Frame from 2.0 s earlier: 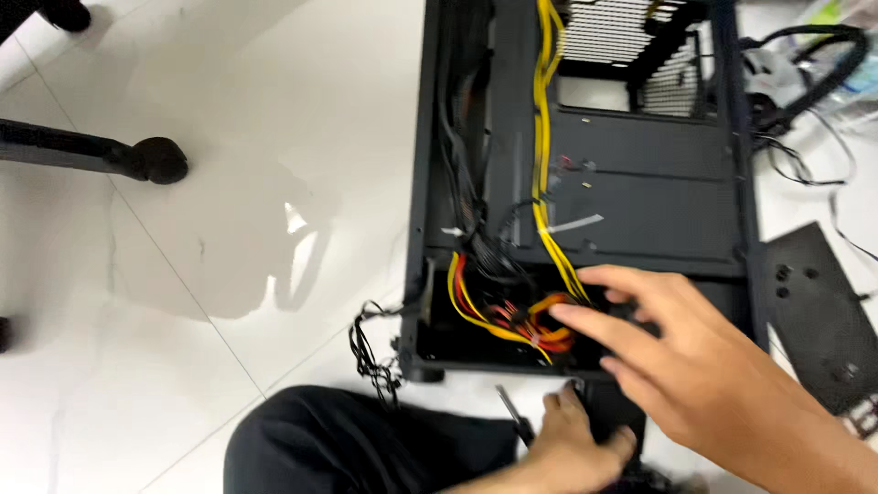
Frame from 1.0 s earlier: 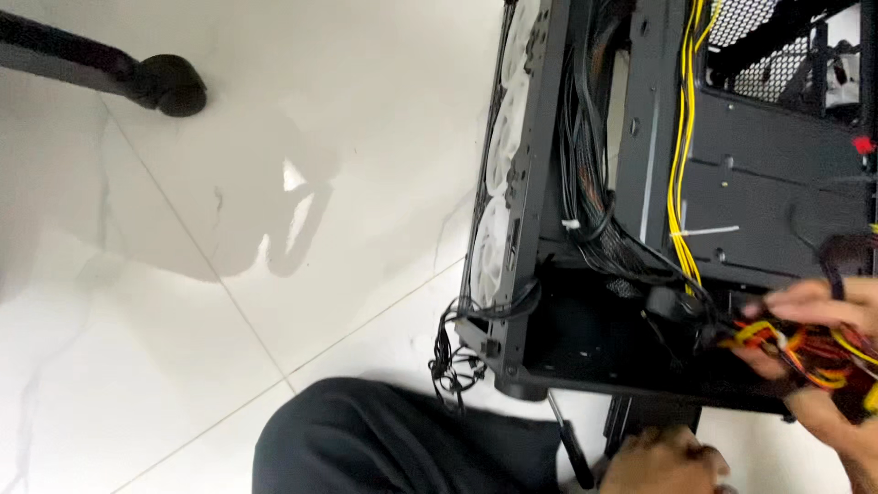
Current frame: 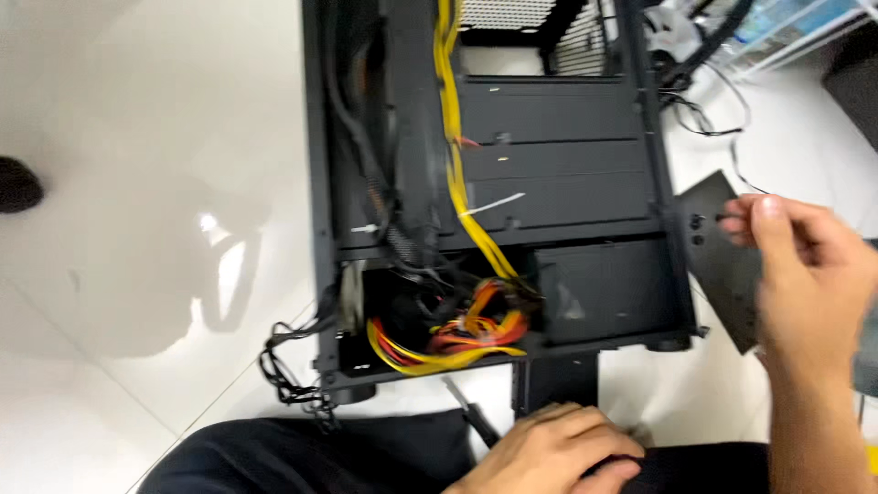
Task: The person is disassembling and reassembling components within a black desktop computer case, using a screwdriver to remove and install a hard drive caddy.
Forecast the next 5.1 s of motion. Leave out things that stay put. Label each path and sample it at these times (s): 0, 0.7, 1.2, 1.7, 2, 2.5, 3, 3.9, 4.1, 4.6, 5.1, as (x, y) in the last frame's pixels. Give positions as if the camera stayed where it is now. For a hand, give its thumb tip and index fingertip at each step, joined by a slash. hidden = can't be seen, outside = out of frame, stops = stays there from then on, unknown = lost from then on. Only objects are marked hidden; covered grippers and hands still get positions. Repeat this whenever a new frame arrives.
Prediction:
black computer case: (494, 165) (527, 148) (412, 138) (358, 158) stops
black hard drive caddy: (557, 387) (557, 387) (557, 387) (567, 425) (577, 364) (608, 315) stops
black-handled screwdriver: (475, 414) (475, 414) (475, 414) (475, 414) (475, 414) (461, 411) (517, 355) (533, 365) (521, 355) (527, 367) (539, 367)
left hand: (636, 470)/(639, 459) (459, 317)/(418, 241) (244, 270)/(243, 198) (133, 440)/(107, 363) (491, 475)/(472, 409) (368, 309)/(353, 295) (387, 322)/(369, 300) (398, 323)/(375, 298) (400, 320)/(376, 299) (390, 317)/(377, 300) (363, 322)/(374, 296)
right hand: (726, 217)/(713, 212) (704, 233)/(644, 240) (537, 289)/(518, 252) (512, 390)/(506, 338) (549, 338)/(540, 317) (490, 443)/(485, 407) (558, 383)/(531, 361) (564, 376)/(541, 391) (552, 374)/(532, 359) (548, 387)/(511, 384) (545, 383)/(540, 364)

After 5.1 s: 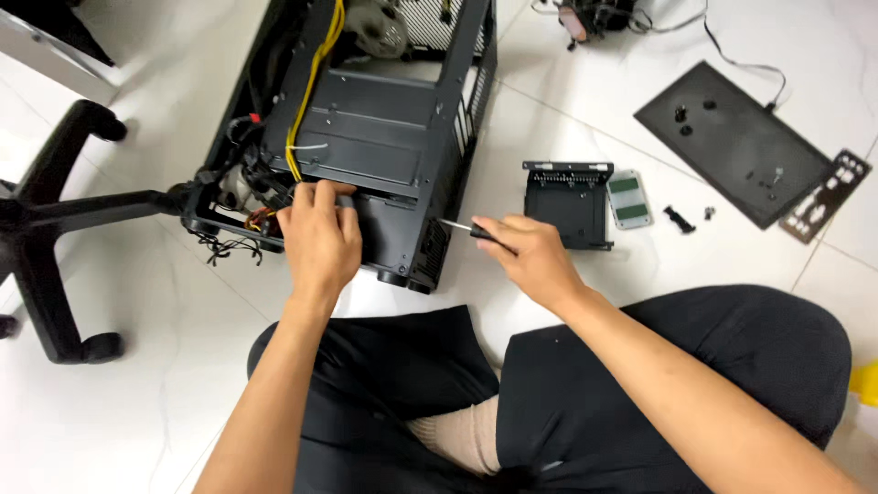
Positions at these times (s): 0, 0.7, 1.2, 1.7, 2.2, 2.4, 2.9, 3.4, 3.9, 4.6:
black-handled screwdriver: (479, 232) (478, 234) (480, 230) (483, 227) (479, 232) (478, 232) (486, 228) (513, 215) (482, 250) (478, 257)
left hand: (345, 208)/(349, 192) (347, 209)/(343, 177) (349, 210)/(343, 178) (450, 285)/(453, 274) (442, 221)/(445, 211) (441, 222)/(445, 216) (436, 222)/(442, 221) (443, 236)/(453, 245) (508, 290)/(522, 318) (456, 270)/(468, 282)
right hand: (477, 236)/(475, 226) (480, 213)/(477, 223) (494, 206)/(485, 228) (474, 227)/(477, 219) (476, 226)/(481, 224) (485, 219)/(486, 240) (481, 238)/(485, 227) (517, 212)/(518, 219) (491, 244)/(488, 245) (485, 253)/(480, 250)

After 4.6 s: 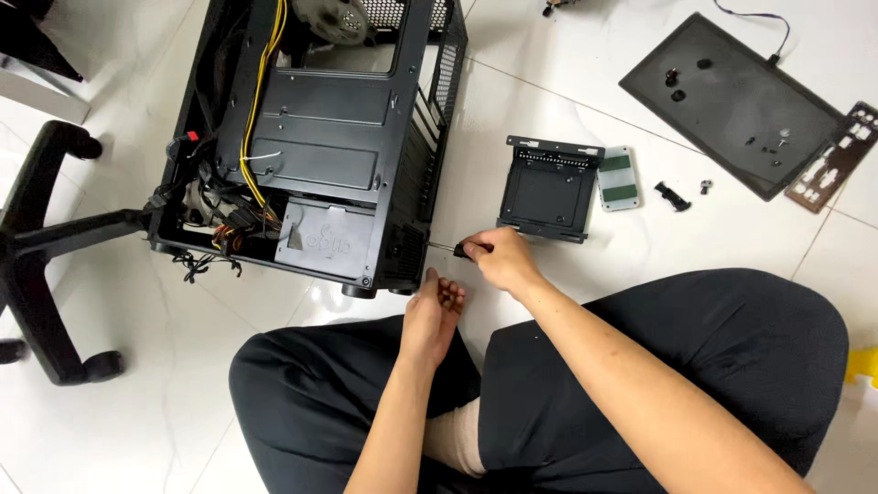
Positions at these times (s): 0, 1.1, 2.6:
left hand: (436, 267)/(450, 280) (435, 237)/(435, 244) (430, 283)/(393, 297)
right hand: (467, 246)/(462, 242) (468, 237)/(469, 247) (475, 240)/(473, 259)

